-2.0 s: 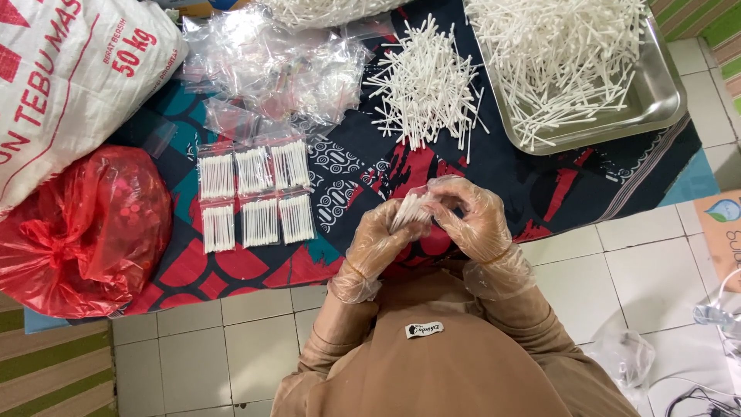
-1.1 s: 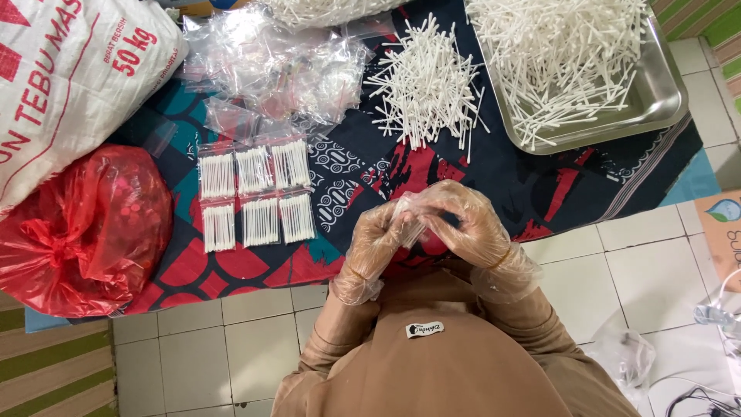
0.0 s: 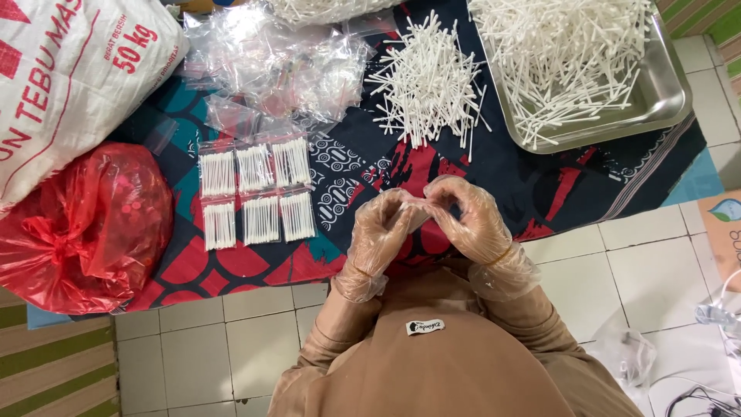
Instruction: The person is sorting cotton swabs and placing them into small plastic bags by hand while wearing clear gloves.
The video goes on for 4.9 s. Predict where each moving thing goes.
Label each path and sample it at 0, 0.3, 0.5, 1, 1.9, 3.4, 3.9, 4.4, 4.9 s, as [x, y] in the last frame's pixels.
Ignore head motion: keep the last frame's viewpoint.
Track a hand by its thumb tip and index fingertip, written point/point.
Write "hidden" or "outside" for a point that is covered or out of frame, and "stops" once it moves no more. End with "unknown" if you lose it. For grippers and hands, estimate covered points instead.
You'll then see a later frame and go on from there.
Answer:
small zip bag of cotton swabs: [415, 213] [414, 211] [419, 205] [429, 201] [460, 195] [472, 187] [465, 191] [447, 202] [434, 225]
left hand: [415, 210]/[416, 202] [415, 202]/[415, 203] [413, 200]/[417, 203] [414, 201]/[413, 197] [430, 200]/[434, 196] [433, 199]/[436, 207] [439, 197]/[441, 206] [440, 201]/[441, 208] [451, 209]/[451, 217]
right hand: [427, 204]/[426, 198] [428, 203]/[431, 199] [433, 199]/[437, 207] [432, 199]/[432, 201] [441, 197]/[441, 201] [432, 202]/[425, 190] [440, 196]/[431, 189] [440, 192]/[431, 190] [447, 216]/[456, 199]

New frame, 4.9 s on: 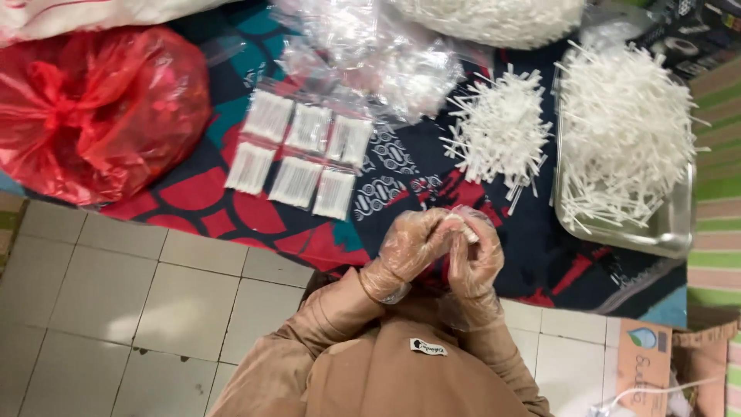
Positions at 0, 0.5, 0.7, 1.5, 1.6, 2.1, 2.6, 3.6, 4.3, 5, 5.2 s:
small zip bag of cotton swabs: [460, 227] [408, 139] [380, 107] [356, 119] [229, 144] stops
white cotton swab: hidden hidden hidden hidden hidden hidden hidden [466, 163] [445, 192] [449, 196] [437, 196]
left hand: [455, 223]/[454, 230] [390, 158]/[383, 159] [362, 130]/[353, 131] [341, 138]/[334, 138] [336, 138]/[330, 139] [285, 159]/[283, 157] [398, 165]/[394, 160] [444, 171]/[444, 168] [433, 187]/[433, 188] [442, 208]/[440, 206] [430, 196]/[430, 198]
right hand: [450, 229]/[459, 214] [414, 145]/[418, 142] [387, 109]/[387, 100] [382, 112]/[383, 104] [384, 116]/[386, 108] [480, 167]/[484, 152] [476, 184]/[488, 173] [473, 181]/[469, 192] [454, 196]/[450, 192] [453, 189]/[456, 184] [450, 197]/[451, 195]

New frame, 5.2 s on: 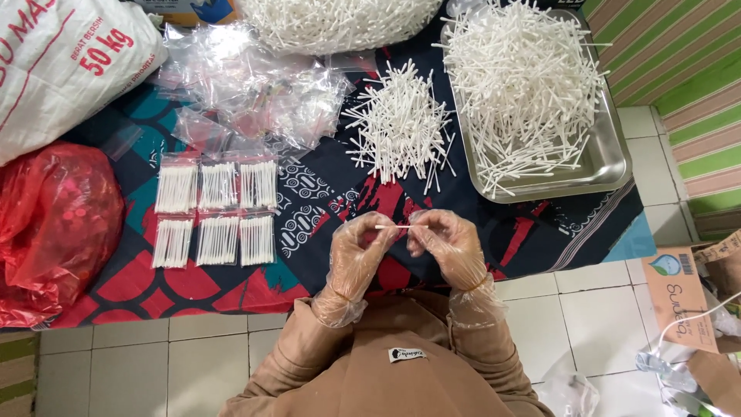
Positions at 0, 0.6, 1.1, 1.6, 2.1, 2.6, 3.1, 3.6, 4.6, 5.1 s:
white cotton swab: hidden hidden hidden [434, 180] [424, 212] [409, 213] [395, 225] [401, 230] stops
white cotton swab: hidden hidden hidden hidden hidden hidden hidden hidden [401, 164] [400, 198]
left hand: [394, 227]/[394, 229] [396, 227]/[390, 220] [422, 183]/[414, 187] [432, 211]/[422, 212] [420, 231]/[420, 229] [393, 220]/[386, 216] [392, 216]/[389, 212] [385, 184]/[382, 180] [383, 171]/[379, 178] [394, 210]/[396, 209]
right hand: [415, 227]/[416, 225] [408, 231]/[408, 222] [435, 191]/[427, 177] [440, 187]/[438, 178] [429, 198]/[434, 189] [436, 215]/[446, 209] [402, 240]/[396, 227] [407, 189]/[410, 182] [402, 163]/[398, 150] [416, 181]/[421, 179]

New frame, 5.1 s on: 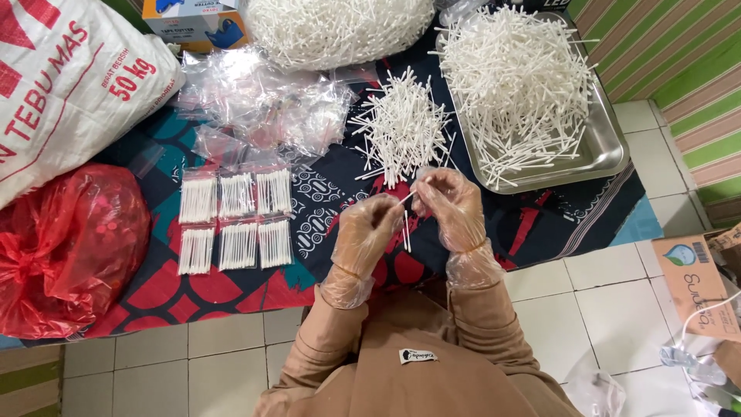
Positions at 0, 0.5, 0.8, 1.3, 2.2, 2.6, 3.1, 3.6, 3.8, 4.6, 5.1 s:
white cotton swab: [405, 199] [397, 227] [398, 229] [398, 229] [398, 229] [398, 229] [398, 229] hidden hidden hidden hidden
white cotton swab: hidden hidden hidden hidden [395, 191] [421, 226] [419, 233] [419, 233] [419, 233] [419, 233] hidden
white cotton swab: hidden hidden hidden hidden [395, 206] [395, 206] [395, 206] [407, 220] [413, 215] [396, 228] hidden
left hand: [400, 211]/[402, 210] [393, 215]/[393, 216] [392, 209]/[386, 215] [370, 180]/[364, 181] [386, 205]/[386, 200] [392, 222]/[381, 218] [382, 221]/[379, 225] [404, 233]/[399, 236] [410, 236]/[408, 232] [386, 215]/[383, 211] [398, 221]/[391, 218]
right hand: [419, 182]/[424, 180] [410, 218]/[408, 217] [407, 200]/[405, 195] [397, 190]/[389, 168] [406, 169]/[407, 167] [415, 212]/[415, 201] [418, 198]/[414, 188] [412, 205]/[413, 197] [423, 196]/[426, 190] [406, 204]/[408, 202] [399, 209]/[400, 206]

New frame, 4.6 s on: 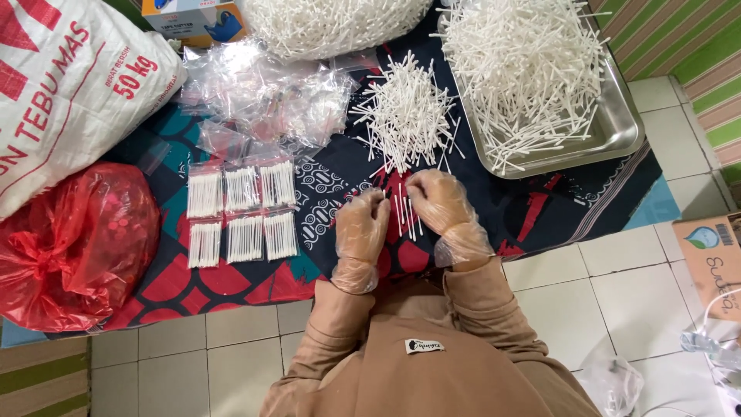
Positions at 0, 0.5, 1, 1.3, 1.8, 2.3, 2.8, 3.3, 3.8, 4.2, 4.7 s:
white cotton swab: hidden hidden hidden hidden hidden [392, 189] [396, 195] [416, 187] hidden hidden hidden
left hand: [387, 202]/[384, 199] [400, 208]/[393, 206] [397, 161]/[386, 163] [392, 163]/[383, 170] [360, 179]/[358, 184] [388, 199]/[389, 200] [390, 189]/[387, 190] [410, 200]/[405, 196] [392, 186]/[380, 189] [361, 195]/[353, 201] [385, 217]/[383, 222]
right hand: [408, 191]/[410, 189] [402, 196]/[403, 194] [403, 164]/[401, 158] [401, 166]/[399, 160] [411, 179]/[405, 172] [401, 173]/[399, 168] [401, 201]/[401, 197] [431, 169]/[431, 165] [411, 196]/[407, 185] [415, 187]/[411, 178] [408, 192]/[402, 186]

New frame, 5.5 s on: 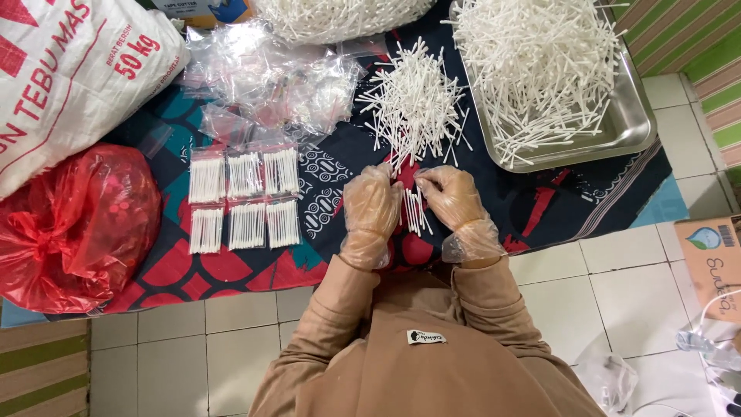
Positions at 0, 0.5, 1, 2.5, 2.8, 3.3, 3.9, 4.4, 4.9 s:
white cotton swab: hidden hidden hidden hidden [402, 177] [417, 189] [415, 182] hidden hidden
left hand: [398, 184]/[389, 183] [383, 181]/[378, 182] [395, 203]/[395, 204] [383, 177]/[376, 180] [396, 187]/[389, 190] [419, 208]/[415, 209] [406, 192]/[402, 189] [400, 179]/[393, 181] [396, 165]/[383, 160]
right hand: [419, 183]/[419, 177] [426, 174]/[420, 166] [413, 174]/[411, 164] [410, 163]/[409, 145] [413, 158]/[409, 152] [427, 163]/[427, 165] [430, 171]/[437, 163] [412, 179]/[410, 171] [414, 163]/[409, 155]

